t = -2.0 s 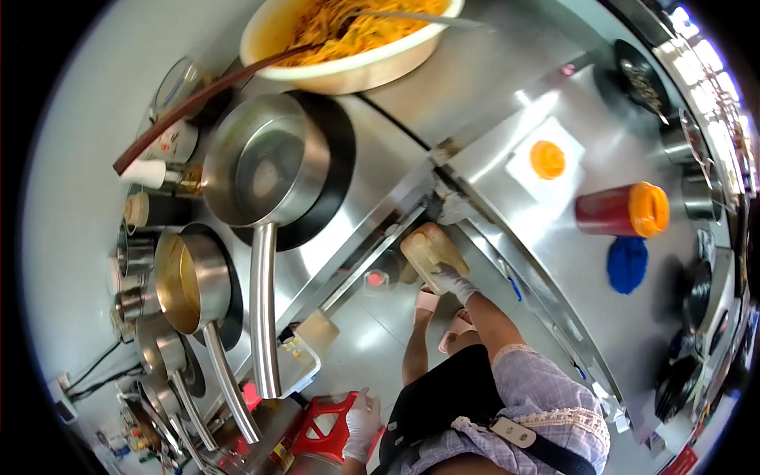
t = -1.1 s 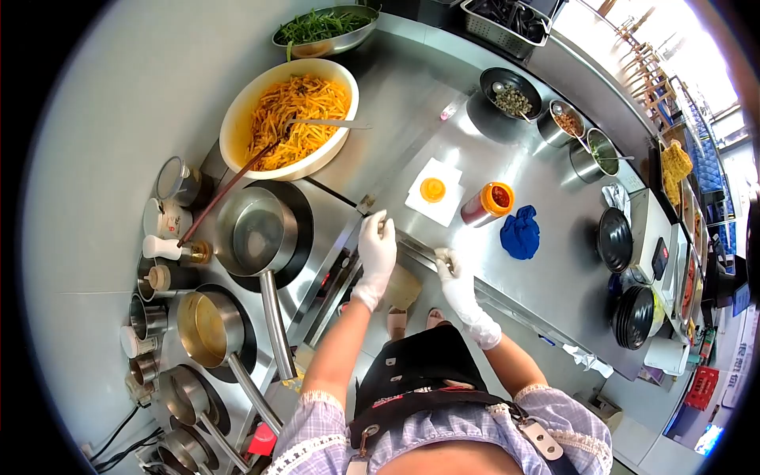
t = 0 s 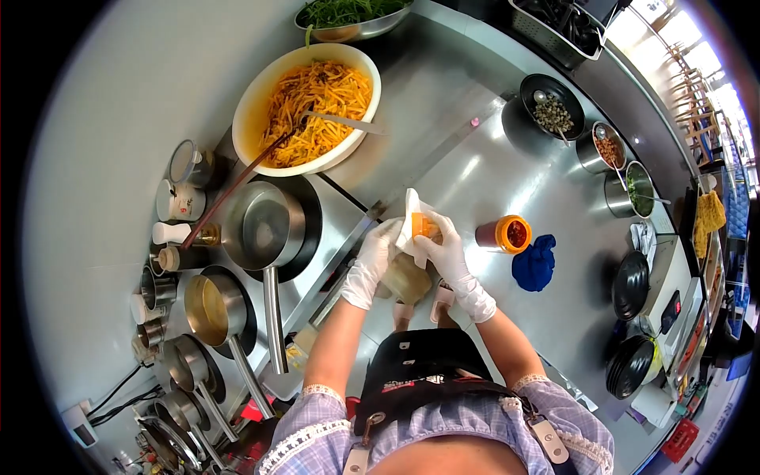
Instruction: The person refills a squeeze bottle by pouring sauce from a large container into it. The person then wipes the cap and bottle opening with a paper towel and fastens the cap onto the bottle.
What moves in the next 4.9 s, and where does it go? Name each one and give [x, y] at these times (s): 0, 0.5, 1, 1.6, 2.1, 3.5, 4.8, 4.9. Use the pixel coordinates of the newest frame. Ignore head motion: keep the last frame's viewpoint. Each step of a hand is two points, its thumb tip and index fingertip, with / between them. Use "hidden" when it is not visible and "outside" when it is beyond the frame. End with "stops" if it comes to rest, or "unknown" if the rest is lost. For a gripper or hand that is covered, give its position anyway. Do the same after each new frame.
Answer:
orange nozzle cap: [423, 226] [424, 241] [409, 265] [402, 271] [406, 280] [427, 276] [431, 289] [437, 281]
white paper towel: [410, 226] [408, 245] [386, 258] [390, 258] [395, 290] [404, 287] [411, 300] [400, 292]
left hand: [401, 222]/[410, 221] [409, 248]/[411, 246] [396, 285]/[399, 277] [389, 270]/[393, 258] [401, 279]/[409, 279] [407, 298]/[411, 285] [413, 297]/[422, 290] [400, 284]/[408, 273]
right hand: [419, 239]/[425, 214] [415, 258]/[418, 227] [407, 281]/[395, 252] [396, 290]/[390, 260] [403, 303]/[403, 257] [417, 306]/[415, 262] [425, 318]/[418, 274] [428, 317]/[424, 268]

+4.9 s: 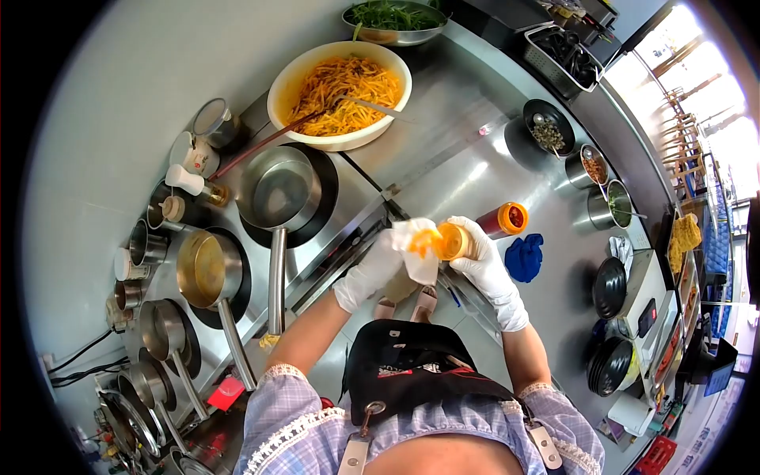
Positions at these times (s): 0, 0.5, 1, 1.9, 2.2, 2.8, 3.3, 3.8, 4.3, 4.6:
orange nozzle cap: [452, 241] [453, 244] [447, 249] [460, 246] [450, 247] [443, 246] [465, 225] [441, 232] [450, 240] [446, 250]
white paper towel: [419, 248] [432, 250] [433, 255] [391, 234] [416, 235] [429, 234] [405, 234] [431, 244] [413, 236] [436, 234]
left hand: [421, 240]/[427, 232] [426, 250]/[439, 237] [426, 258]/[438, 252] [394, 240]/[398, 220] [415, 241]/[419, 224] [433, 237]/[433, 228] [411, 236]/[412, 225] [440, 248]/[437, 236] [418, 247]/[417, 235] [425, 247]/[432, 237]
right hand: [446, 267]/[447, 223] [445, 267]/[447, 223] [441, 272]/[441, 231] [458, 268]/[465, 227] [445, 271]/[454, 228] [434, 269]/[440, 234] [462, 237]/[470, 208] [449, 239]/[445, 223] [462, 240]/[448, 230] [460, 240]/[440, 231]

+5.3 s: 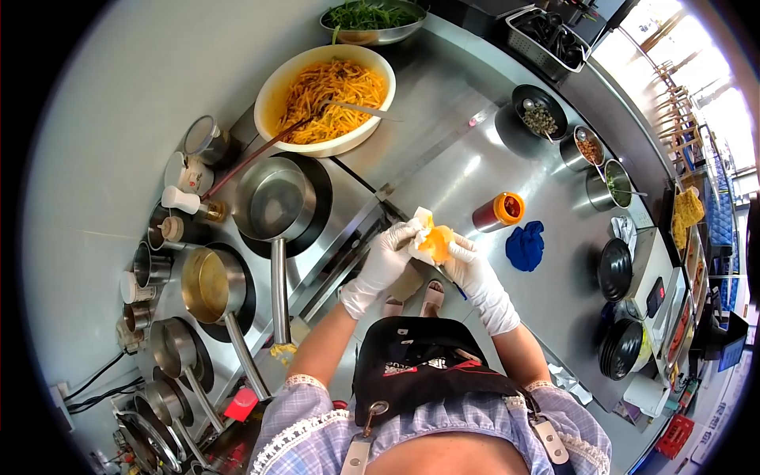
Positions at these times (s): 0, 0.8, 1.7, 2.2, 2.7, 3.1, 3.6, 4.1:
white paper towel: [423, 235] [430, 237] [403, 215] [422, 221] [424, 226] [432, 250] [424, 254] [429, 232]
left hand: [419, 241]/[423, 231] [417, 239]/[420, 236] [407, 223]/[411, 207] [418, 231]/[423, 220] [419, 235]/[421, 226] [423, 247]/[421, 243] [416, 252]/[422, 244] [432, 248]/[438, 236]
right hand: [454, 243]/[438, 229] [442, 244]/[432, 231] [465, 237]/[436, 225] [460, 238]/[433, 230] [453, 236]/[431, 228] [454, 232]/[437, 218] [450, 238]/[446, 215] [446, 245]/[442, 224]

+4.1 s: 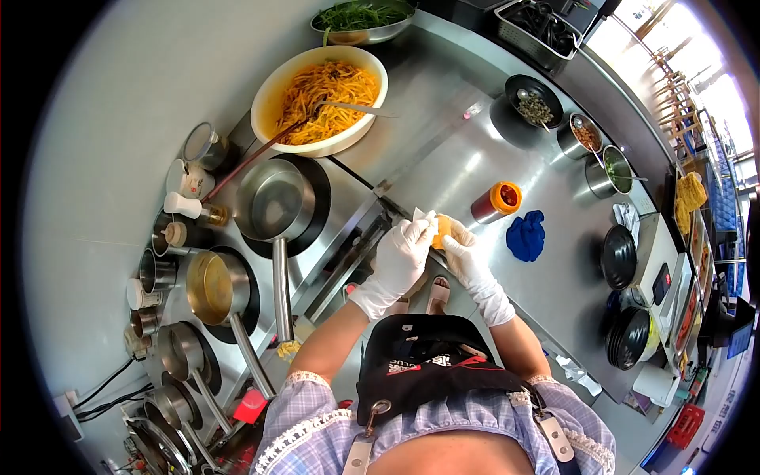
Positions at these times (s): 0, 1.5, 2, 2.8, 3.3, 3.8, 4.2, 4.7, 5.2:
orange nozzle cap: [441, 232] [451, 224] [545, 244] [526, 250] [518, 247] [534, 233] [538, 225] [529, 208] [529, 208]
white paper towel: [424, 223] [437, 241] [469, 239] [515, 245] [501, 245] [492, 247] [496, 245] [509, 242] [544, 205]
left hand: [428, 240]/[434, 227] [429, 235]/[437, 229] [458, 234]/[466, 229] [519, 251]/[520, 239] [503, 247]/[501, 242] [491, 246]/[492, 240] [492, 244]/[495, 236] [502, 243]/[506, 234] [499, 229]/[477, 192]
right hand: [443, 236]/[439, 216] [457, 234]/[456, 209] [566, 247]/[552, 232] [558, 249]/[530, 237] [553, 247]/[525, 237] [547, 228]/[546, 229] [562, 220]/[551, 219] [546, 243]/[547, 233] [545, 209]/[543, 195]

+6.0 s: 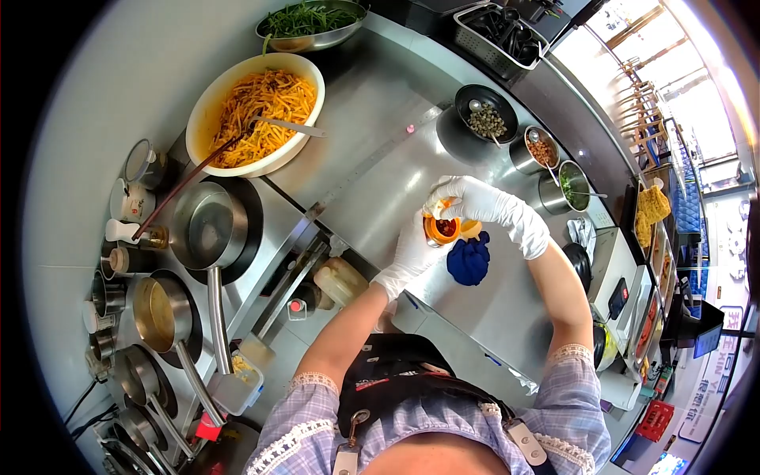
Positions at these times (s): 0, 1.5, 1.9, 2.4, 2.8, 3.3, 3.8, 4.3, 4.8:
white paper towel: [442, 207] [458, 217] [459, 218] [460, 229] [458, 219] [462, 229] [462, 222] [460, 230] [463, 218]
left hand: [456, 240]/[434, 211] [449, 255]/[430, 199] [454, 249]/[441, 215] [456, 246]/[428, 213] [450, 252]/[442, 209] [456, 243]/[436, 216] [442, 248]/[435, 196] [455, 240]/[432, 210] [442, 247]/[437, 189]
right hand: [442, 217]/[430, 207] [453, 218]/[459, 216] [450, 221]/[456, 221] [455, 222]/[458, 227] [453, 216]/[456, 219] [458, 225]/[456, 228] [459, 216]/[457, 218] [460, 223]/[457, 228] [459, 211]/[458, 216]

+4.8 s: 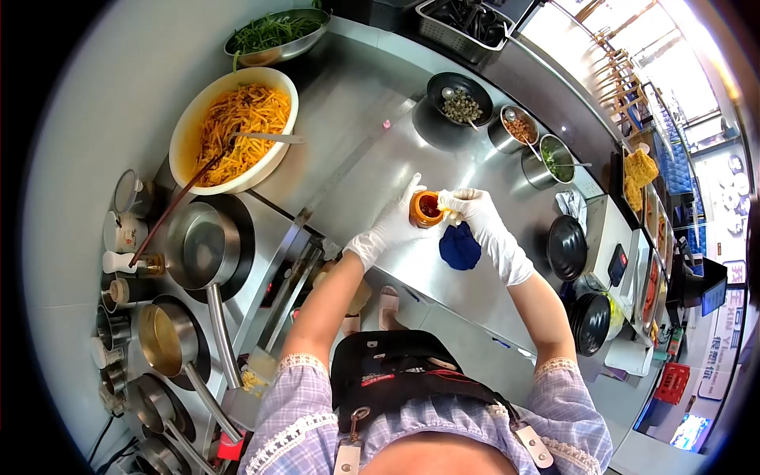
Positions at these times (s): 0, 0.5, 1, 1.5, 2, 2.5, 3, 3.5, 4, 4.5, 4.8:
white paper towel: [448, 203] [446, 210] [446, 208] [446, 214] [450, 206] [447, 218] [442, 227] [447, 230] [430, 256] [434, 261] [440, 257]
left hand: [431, 234]/[418, 178] [442, 222]/[418, 196] [429, 231]/[414, 187] [438, 223]/[410, 200] [436, 231]/[420, 191] [439, 221]/[412, 197] [434, 218]/[409, 195] [413, 237]/[405, 219] [422, 257]/[427, 247] [429, 264]/[431, 256] [438, 267]/[437, 261]
right hand: [442, 196]/[442, 202] [445, 202]/[442, 209] [446, 201]/[443, 206] [448, 207]/[442, 211] [450, 199]/[445, 204] [450, 211]/[445, 213] [448, 218]/[440, 217] [463, 235]/[450, 228] [439, 256]/[437, 248] [442, 263]/[439, 255] [441, 266]/[439, 259]

